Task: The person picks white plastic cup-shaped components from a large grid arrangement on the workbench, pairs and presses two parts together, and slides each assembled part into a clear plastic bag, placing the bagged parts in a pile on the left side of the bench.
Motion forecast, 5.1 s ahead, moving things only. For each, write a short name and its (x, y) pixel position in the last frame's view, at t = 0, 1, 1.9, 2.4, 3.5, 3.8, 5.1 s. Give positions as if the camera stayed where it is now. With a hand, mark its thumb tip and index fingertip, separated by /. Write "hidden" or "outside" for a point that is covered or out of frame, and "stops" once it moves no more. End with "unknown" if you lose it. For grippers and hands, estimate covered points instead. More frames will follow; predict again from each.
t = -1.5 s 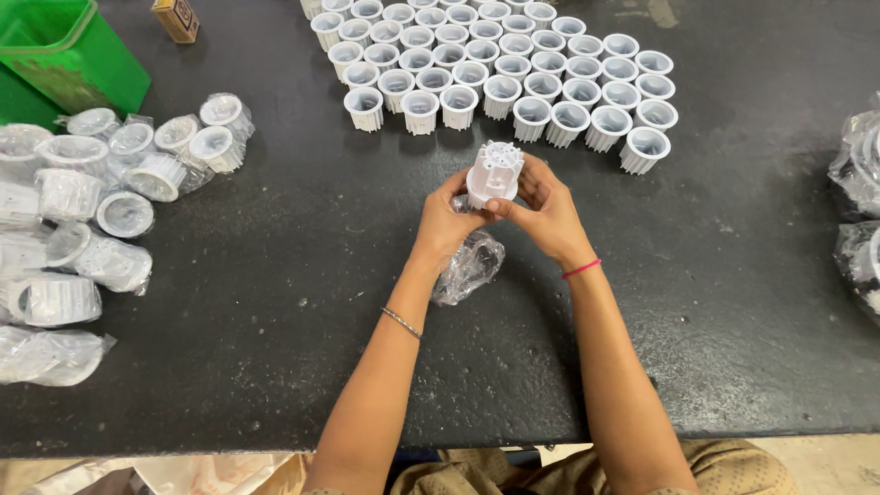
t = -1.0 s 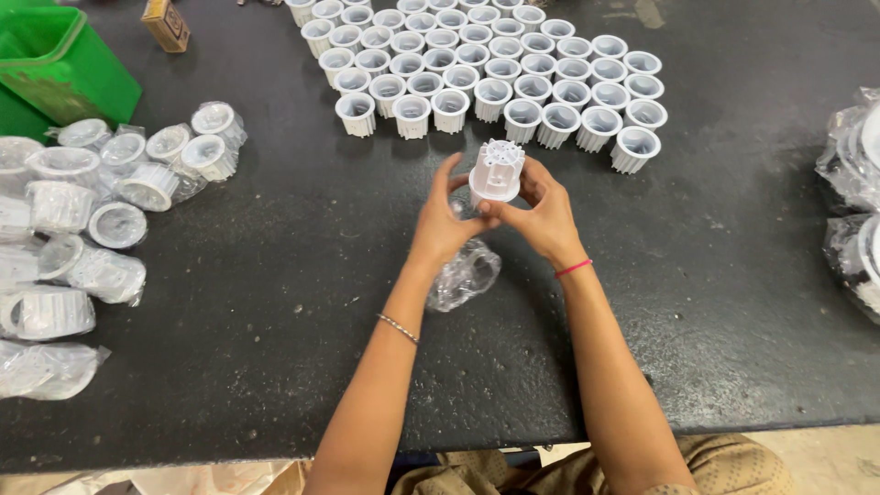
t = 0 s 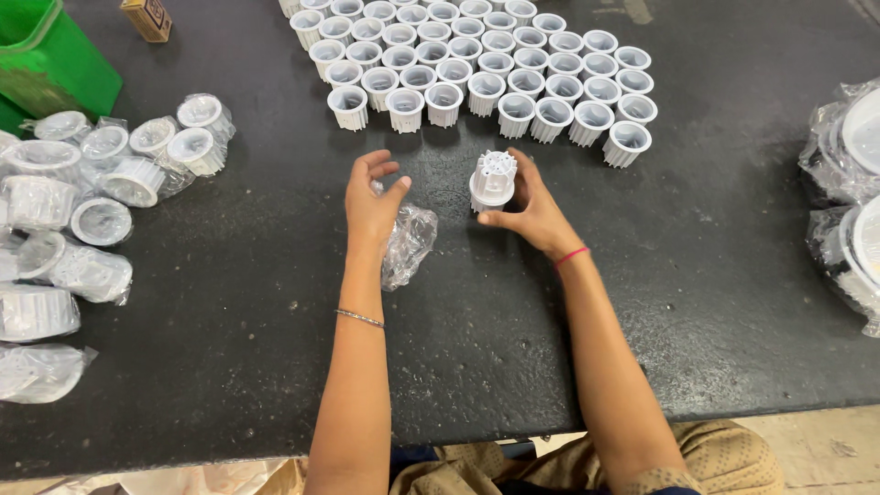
white ribbed plastic cup: (494, 175) (490, 175) (543, 166) (531, 172) (516, 198) (516, 200) (600, 150)
white ribbed plastic cup: (487, 201) (480, 202) (485, 179) (487, 175) (474, 190) (565, 152) (565, 152)
left hand: (408, 184)/(387, 154) (500, 216)/(467, 173) (499, 196)/(470, 159) (498, 193)/(476, 149) (478, 206)/(463, 180) (433, 197)/(430, 168) (392, 171)/(371, 142)
right hand: (484, 221)/(508, 152) (492, 184)/(511, 145) (555, 161)/(525, 159) (559, 159)/(530, 158) (528, 170)/(526, 157) (519, 181)/(526, 168) (589, 166)/(593, 135)

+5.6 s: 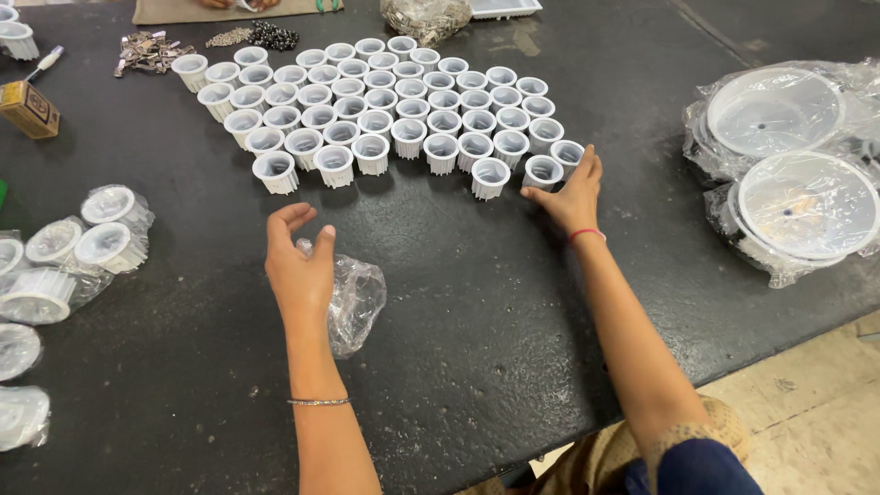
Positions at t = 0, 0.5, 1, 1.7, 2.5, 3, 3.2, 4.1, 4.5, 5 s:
white ribbed plastic cup: (542, 175) (541, 155) (541, 126) (540, 116) stops
white ribbed plastic cup: (490, 177) (490, 177) (490, 177) (489, 176) (504, 134) (509, 138) (515, 149) stops
white ribbed plastic cup: (567, 155) (558, 132) (556, 108) (563, 101) stops
left hand: (330, 232)/(304, 210) (337, 235)/(313, 214) (336, 236)/(313, 217) (345, 232)/(325, 214) (349, 235)/(330, 219) (364, 240)/(352, 228) (380, 236)/(371, 224) (375, 244)/(369, 238) stops
right hand: (525, 193)/(595, 142) (517, 171)/(581, 127) (531, 146)/(574, 96) (474, 193)/(506, 140) (501, 153)/(515, 103) (499, 164)/(514, 115) (499, 135)/(515, 106) (499, 94)/(505, 79) (517, 80)/(528, 74) (547, 92)/(562, 97)

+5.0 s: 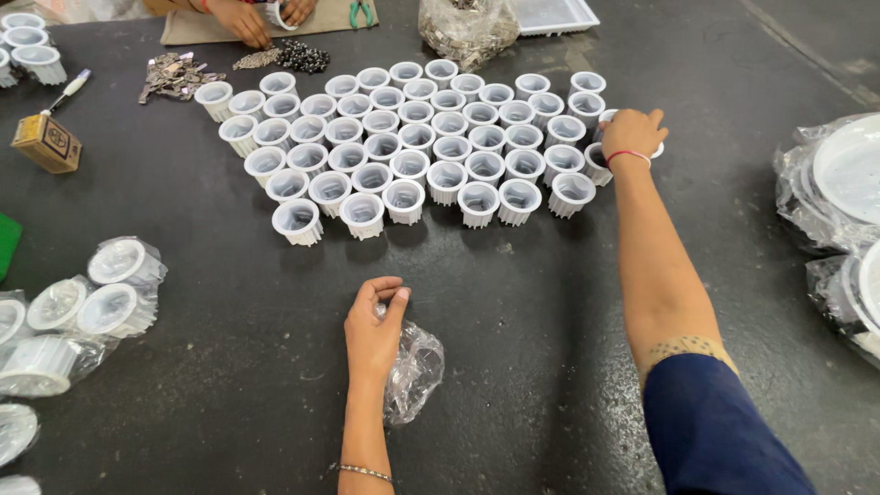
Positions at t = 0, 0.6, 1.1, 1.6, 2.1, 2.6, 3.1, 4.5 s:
white ribbed plastic cup: (571, 194) (571, 194) (571, 194) (571, 194) (569, 173) (567, 167) (579, 182) (579, 182)
white ribbed plastic cup: (653, 148) (654, 140) (634, 140) stops
right hand: (599, 115)/(616, 121) (599, 125)/(600, 119) (644, 127)/(639, 119) (573, 170)/(587, 133) (555, 173)/(563, 144) (553, 161)/(565, 136) (560, 123)/(572, 112) (511, 116)/(520, 98)

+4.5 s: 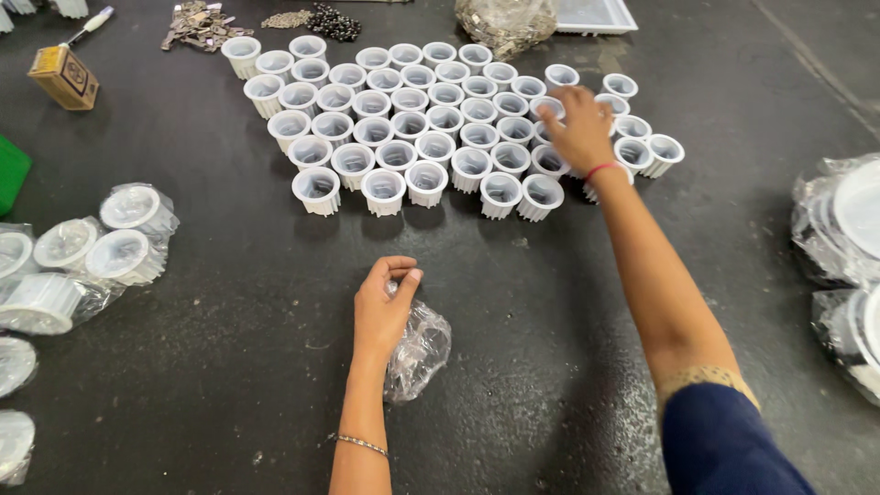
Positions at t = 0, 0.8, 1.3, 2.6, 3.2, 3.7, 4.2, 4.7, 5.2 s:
white ribbed plastic cup: (499, 195) (499, 195) (499, 195) (499, 195) (499, 195) (499, 195) (532, 187) (539, 181) (539, 181)
left hand: (416, 274)/(411, 266) (422, 265)/(418, 257) (423, 264)/(418, 256) (423, 264)/(419, 255) (418, 272)/(413, 262) (416, 268)/(413, 260) (421, 263)/(416, 254) (384, 243)/(380, 235) (358, 246)/(347, 239)
right hand: (539, 112)/(550, 94) (547, 153)/(551, 129) (598, 111)/(607, 92) (628, 114)/(652, 103) (588, 112)/(619, 102) (541, 116)/(548, 107) (537, 202)/(538, 192) (400, 198)/(388, 180) (416, 184)/(407, 176)

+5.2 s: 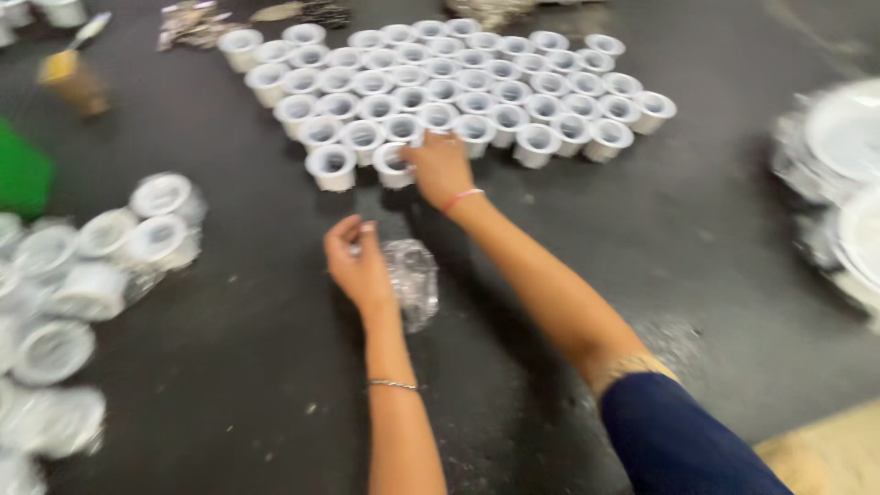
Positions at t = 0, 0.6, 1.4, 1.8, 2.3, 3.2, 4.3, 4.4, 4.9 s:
crumpled clear plastic bag: (413, 282) (413, 282) (413, 282) (413, 282) (413, 282) (413, 282) (484, 265) (473, 287) hidden
white ribbed plastic cup: (393, 164) (581, 188) (644, 137) stops
white ribbed plastic cup: (331, 168) (331, 168) (331, 168) (331, 168) (331, 168) (580, 175) (572, 152) stops
left hand: (368, 224)/(357, 219) (364, 228)/(353, 223) (371, 233)/(363, 225) (373, 231)/(368, 224) (373, 224)/(366, 218) (364, 226)/(355, 220) (471, 240)/(453, 209) (453, 260)/(444, 219) outside
right hand: (416, 162)/(406, 156) (600, 194)/(583, 192) (663, 123)/(666, 111) (650, 151)/(656, 141) (437, 147)/(431, 126) (576, 192)/(577, 185) (458, 241)/(458, 223) (457, 256)/(445, 232) (449, 248)/(444, 240)

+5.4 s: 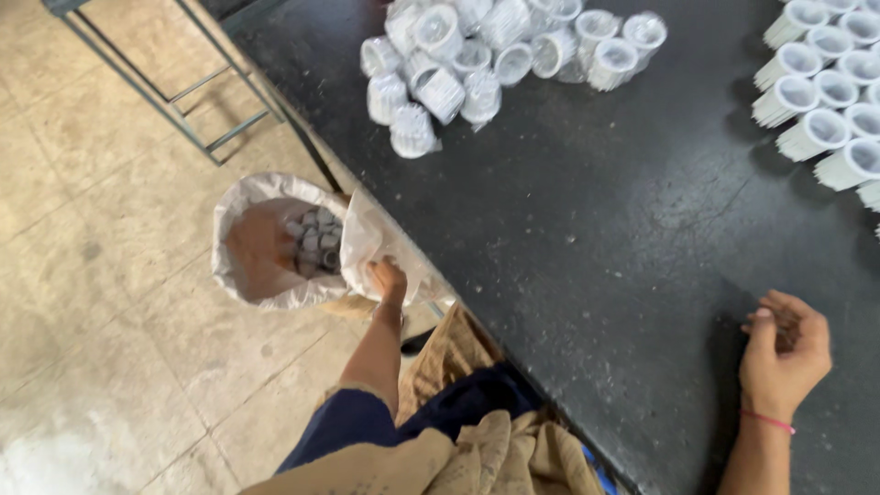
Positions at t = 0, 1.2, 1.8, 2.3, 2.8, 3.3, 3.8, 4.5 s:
white cup in clear plastic wrap: (413, 132) (413, 132) (409, 123) (590, 162) (711, 284) (729, 300) (741, 284) (736, 269)
left hand: (396, 258)/(391, 245) (402, 250)/(409, 257) (430, 128)/(387, 88) (551, 143)/(577, 140) (684, 246)/(712, 248) (715, 259)/(739, 279) (723, 288)/(740, 257) (711, 232)/(723, 246)
right hand: (766, 314)/(772, 307) (767, 330)/(765, 320) (766, 309)/(761, 303) (703, 297)/(705, 288) (709, 303)/(734, 289) (734, 310)/(741, 307) (736, 309)/(748, 290) (814, 321)/(812, 301)

